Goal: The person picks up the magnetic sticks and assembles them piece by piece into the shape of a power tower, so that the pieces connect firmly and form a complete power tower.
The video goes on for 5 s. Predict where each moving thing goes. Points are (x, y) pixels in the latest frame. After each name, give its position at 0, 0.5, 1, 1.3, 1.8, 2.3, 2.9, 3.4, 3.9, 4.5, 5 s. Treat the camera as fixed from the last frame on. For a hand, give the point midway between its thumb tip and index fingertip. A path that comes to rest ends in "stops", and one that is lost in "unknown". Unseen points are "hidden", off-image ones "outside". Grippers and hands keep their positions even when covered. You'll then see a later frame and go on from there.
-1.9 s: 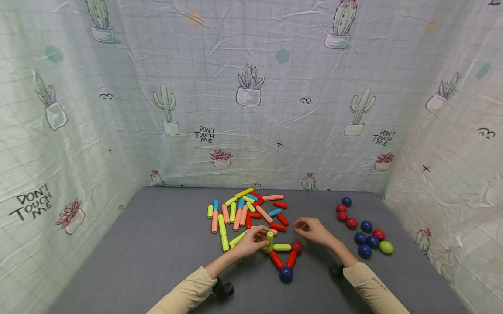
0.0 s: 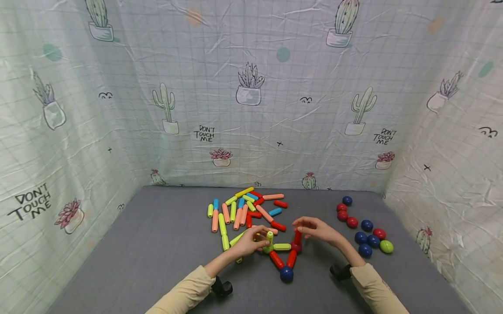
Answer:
red magnetic stick: (278, 227) (278, 227) (276, 225) (280, 221) (288, 211) (291, 254) (289, 263) (288, 264) (292, 262) stops
right hand: (294, 228) (281, 223) (277, 227) (280, 222) (285, 210) (289, 251) (285, 265) (283, 271) (286, 271) (286, 269) (325, 228)

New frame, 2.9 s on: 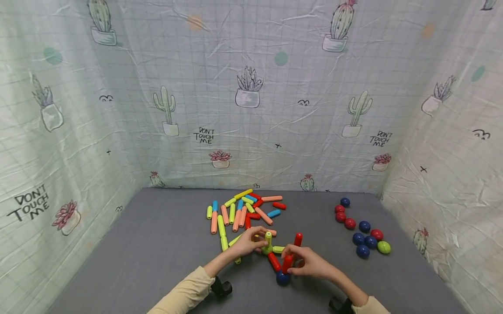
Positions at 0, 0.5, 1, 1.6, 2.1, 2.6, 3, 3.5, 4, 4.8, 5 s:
red magnetic ball: (340, 217) (340, 217) (340, 217) (340, 217) (340, 217) (340, 217) (339, 215) (321, 212) (296, 221) stops
right hand: (283, 265) (281, 271) (284, 271) (284, 269) (323, 228) (341, 216) (337, 218) (317, 213) (292, 225) (339, 205) (339, 207)

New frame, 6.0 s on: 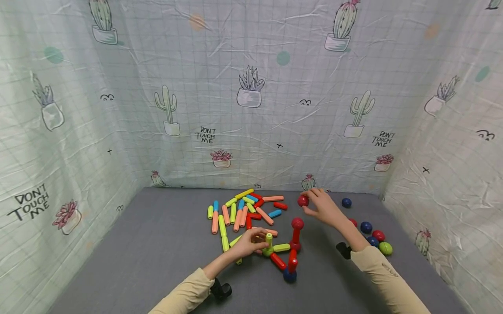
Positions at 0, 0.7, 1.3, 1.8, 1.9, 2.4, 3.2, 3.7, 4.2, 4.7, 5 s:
red magnetic ball: (303, 201) (270, 231) stops
red magnetic ball: (354, 222) (354, 222) (352, 223) (350, 223) (350, 223) (344, 224) (297, 251) (297, 255) stops
left hand: (269, 242) (268, 241) (268, 241) (268, 241) (268, 241) (268, 240) (268, 240) (258, 231) (226, 228) (225, 237) (226, 239)
right hand: (301, 204) (269, 235) (336, 211) (350, 224) (349, 225) (338, 225) (292, 257) stops

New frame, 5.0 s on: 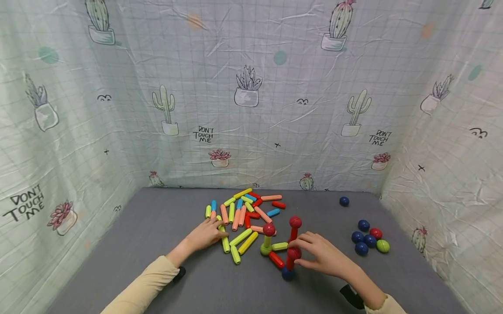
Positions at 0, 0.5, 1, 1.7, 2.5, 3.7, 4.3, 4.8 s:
long lime magnetic stick: (222, 227) (223, 228) (220, 224) (220, 223) (251, 242) (280, 254) (278, 250) (278, 245)
left hand: (224, 238) (225, 238) (223, 240) (220, 228) (253, 243) (279, 250) (283, 285) (278, 283)
right hand: (290, 258) (290, 258) (289, 257) (289, 256) (290, 255) (291, 257) (302, 241) (298, 243)

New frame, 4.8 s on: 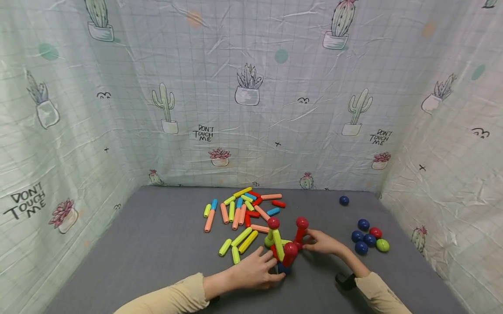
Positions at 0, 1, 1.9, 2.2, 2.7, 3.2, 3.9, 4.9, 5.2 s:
magnetic stick-and-ball structure with triangular base: (286, 245) (297, 238) (297, 237) (297, 237) (294, 238) (293, 239) (297, 237) stops
short lime magnetic stick: (270, 235) (299, 222) (299, 222) (299, 222) (295, 223) (296, 223) hidden hidden hidden
red magnetic stick: (299, 235) (312, 244) (312, 244) (312, 244) (307, 245) stops
red magnetic stick: (288, 259) (281, 236) (280, 236) (280, 236) (276, 236) (276, 237) hidden hidden hidden
red magnetic ball: (302, 223) (318, 233) (317, 233) (317, 233) (313, 234) (313, 235) (313, 235) (308, 235) (308, 235)
red magnetic ball: (273, 223) (301, 211) (301, 211) stops
red magnetic ball: (291, 249) (282, 226) (282, 226) (282, 226) (279, 227) stops
long lime magnetic stick: (278, 244) (292, 226) (292, 225) (292, 225) (288, 226) (288, 227) (288, 225) (290, 221) (290, 221)
salmon magnetic stick: (260, 229) (269, 230) (267, 235) (268, 233) (264, 234) (262, 240) hidden (297, 243) (297, 242)
left hand: (278, 282) (260, 234) (260, 230) (259, 226) (254, 231) (266, 246) (293, 249) (296, 236) (297, 236)
right hand: (299, 242) (313, 240) (313, 237) (312, 237) (309, 238) (308, 239) stops

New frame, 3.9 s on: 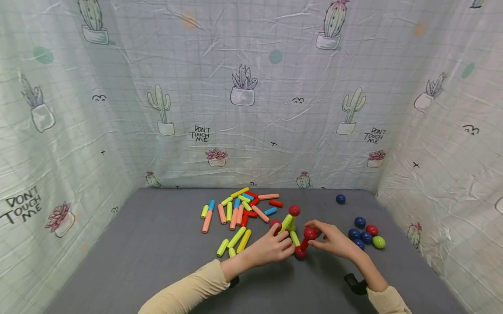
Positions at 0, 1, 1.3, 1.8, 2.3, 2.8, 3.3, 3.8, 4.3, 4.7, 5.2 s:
short lime magnetic stick: hidden hidden hidden (292, 221) (294, 222) (303, 239) stops
red magnetic stick: (304, 244) (302, 245) (302, 244) (302, 245) (300, 245) (276, 246) (272, 241) stops
red magnetic stick: hidden hidden hidden (273, 235) (273, 233) (281, 221) stops
red magnetic ball: (310, 233) (305, 234) (305, 234) (305, 234) (303, 235) (276, 234) (273, 230) stops
red magnetic ball: (294, 210) (293, 209) (293, 209) (293, 210) (296, 210) (307, 229) stops
red magnetic ball: (274, 225) (273, 222) (276, 222) (275, 224) (274, 223) (282, 211) (286, 210) stops
salmon magnetic stick: hidden (295, 242) (294, 241) (287, 239) (286, 238) (283, 233) (280, 228) stops
salmon magnetic stick: (260, 214) (260, 214) (260, 214) (260, 214) (260, 214) (260, 214) (260, 214) (262, 216) (261, 217) (265, 209) (280, 215)
left hand: (290, 247) (294, 235) (295, 235) (264, 223) (265, 237) (266, 223) (265, 211) (263, 216) (262, 218) (266, 213) (281, 219)
right hand: (305, 237) (301, 238) (303, 238) (306, 228) (294, 222) (302, 242) (308, 236) (308, 230) stops

